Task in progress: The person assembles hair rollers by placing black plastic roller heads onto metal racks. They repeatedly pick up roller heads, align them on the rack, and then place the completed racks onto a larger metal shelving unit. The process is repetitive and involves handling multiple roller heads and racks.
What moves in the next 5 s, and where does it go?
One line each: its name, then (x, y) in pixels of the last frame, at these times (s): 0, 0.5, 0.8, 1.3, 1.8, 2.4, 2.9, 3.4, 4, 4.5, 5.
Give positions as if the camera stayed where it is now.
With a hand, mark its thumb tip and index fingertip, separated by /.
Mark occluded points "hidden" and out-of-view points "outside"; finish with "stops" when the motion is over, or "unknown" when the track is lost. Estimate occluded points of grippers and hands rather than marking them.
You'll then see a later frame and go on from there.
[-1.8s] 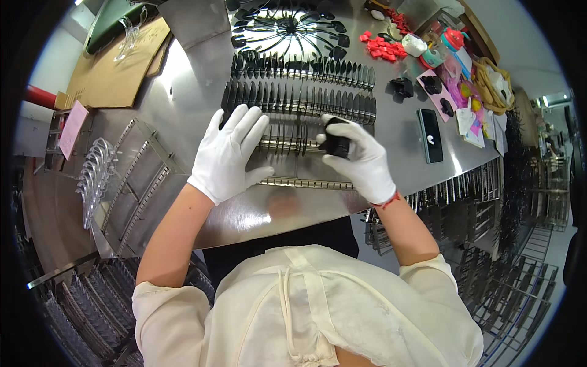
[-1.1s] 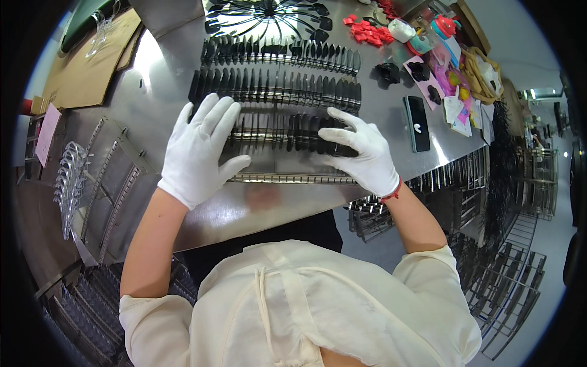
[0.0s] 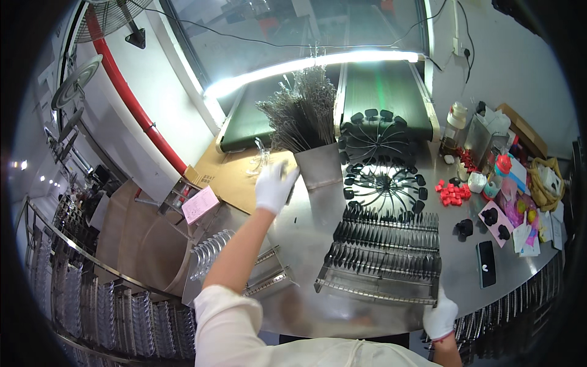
metal rack of black pieces: (383, 257) (386, 262) (388, 267) (406, 280) (400, 281) (399, 276) (402, 275) (407, 266) stops
thin hooked metal rod: hidden hidden hidden (292, 257) (336, 280) (346, 277) (321, 266) (342, 269) (339, 261) (379, 275) hidden
left hand: (296, 176)/(285, 164) (229, 152)/(225, 142) (257, 239)/(263, 239) (262, 232)/(273, 239) (303, 262)/(309, 271) (316, 262)/(324, 265) (281, 248)/(286, 249) (308, 250)/(312, 251) (311, 247)/(313, 247) (337, 257)/(343, 254) (346, 260)/(348, 258)
right hand: (431, 302)/(436, 281) (431, 307)/(438, 288) (432, 310)/(441, 291) (452, 319)/(458, 303) (459, 314)/(463, 299) (454, 313)/(458, 296) (454, 312)/(459, 295) (443, 309)/(455, 288) (412, 278)/(416, 252) (419, 265)/(424, 241) (448, 279)/(453, 270)

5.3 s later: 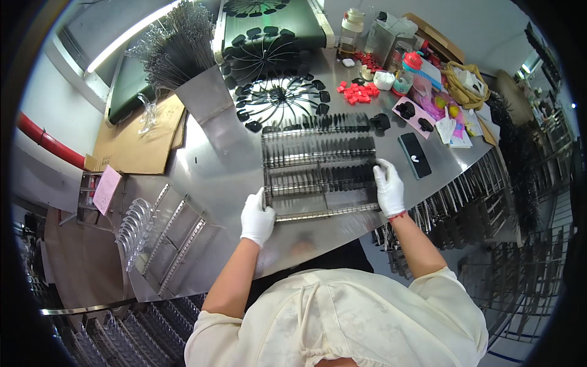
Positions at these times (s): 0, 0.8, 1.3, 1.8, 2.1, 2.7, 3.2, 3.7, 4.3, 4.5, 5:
metal rack of black pieces: (321, 169) (315, 155) stops
clear curved visor lens: hidden (148, 109) (73, 100) (41, 173) (42, 188) (103, 241) (129, 215) (162, 183) (178, 198) hidden hidden
clear curved visor lens: hidden hidden (108, 124) (76, 169) (74, 169) (169, 189) hidden hidden hidden hidden hidden
clear curved visor lens: hidden hidden hidden hidden hidden (132, 136) (132, 136) (132, 136) (132, 136) (132, 136) (109, 161)
clear curved visor lens: hidden hidden hidden hidden hidden (114, 119) (114, 119) (114, 119) (114, 119) (114, 119) (118, 151)
small wire clip hanger: hidden hidden (94, 119) (71, 190) (69, 205) (115, 252) (130, 231) hidden hidden hidden hidden
small wire clip hanger: hidden hidden hidden hidden hidden (126, 124) (126, 124) (126, 124) (126, 124) (126, 124) (118, 164)
left hand: (270, 208)/(261, 189) (154, 260)/(148, 252) (109, 230)/(104, 222) (76, 198)/(66, 187) (71, 211)/(63, 205) (119, 255)/(123, 252) (118, 234)/(126, 234) (76, 212)/(85, 202) (125, 183)/(117, 173) (164, 204)/(156, 178) (119, 193)/(115, 188)
right hand: (374, 168)/(378, 161) (146, 111)/(157, 104) (100, 104)/(100, 106) (60, 166)/(67, 171) (72, 201)/(80, 198) (165, 195)/(181, 190) (134, 197)/(142, 197) (166, 187)/(180, 187) (174, 194)/(187, 192) (154, 136)/(165, 138) (132, 149)/(130, 157)

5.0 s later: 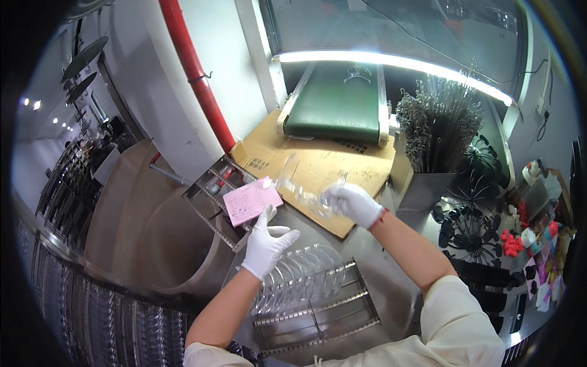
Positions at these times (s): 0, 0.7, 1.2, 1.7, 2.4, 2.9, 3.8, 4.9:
thin hooked metal rod: hidden hidden hidden hidden hidden hidden (210, 300) (263, 284)
clear curved visor lens: (289, 179) (247, 260) (319, 291) (306, 359) (273, 345) (271, 349) (269, 345) (269, 345)
clear curved visor lens: (336, 193) (364, 249) hidden hidden hidden hidden hidden hidden
small wire clip hanger: (312, 197) (270, 279) (297, 321) (138, 260) hidden hidden hidden hidden
left hand: (294, 230)/(284, 216) (270, 271)/(274, 270) (291, 315)/(297, 312) (154, 286)/(173, 276) (269, 323)/(281, 313) (244, 304)/(259, 300) (197, 295)/(204, 293) (248, 283)/(257, 286)
right hand: (330, 190)/(322, 196) (354, 237)/(357, 240) (329, 245)/(336, 256) (292, 339)/(300, 342) (331, 250)/(336, 247) (402, 88)/(403, 89) (247, 273)/(241, 251) (264, 280)/(249, 253)

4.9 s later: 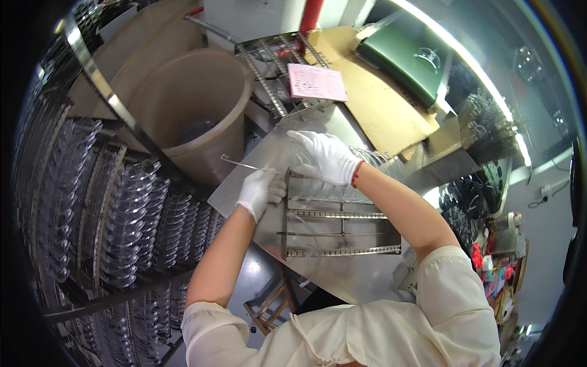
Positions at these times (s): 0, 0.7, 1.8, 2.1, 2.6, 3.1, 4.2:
metal rack of clear curved pieces: (339, 209) (339, 209) (341, 199) (341, 199) (400, 215) stops
thin hooked metal rod: (286, 173) (298, 180) hidden hidden hidden hidden hidden
radial wire holder with black pieces: (460, 222) (460, 222) (460, 222) (460, 222) (460, 222) (458, 224) (484, 248)
radial wire holder with black pieces: (474, 198) (474, 198) (474, 198) (474, 198) (474, 198) (474, 198) (520, 184)
left hand: (270, 167)/(276, 174) (252, 165)/(256, 168) (287, 163)/(289, 167) (295, 178)/(280, 163) (256, 139)/(248, 116) (429, 294)/(444, 287) (458, 237)/(463, 222)
right hand: (300, 167)/(296, 131) (361, 156)/(365, 138) (387, 183)/(384, 183) (383, 190)/(385, 174) (439, 198)/(437, 191) (460, 223)/(459, 221) (510, 198)/(508, 200)

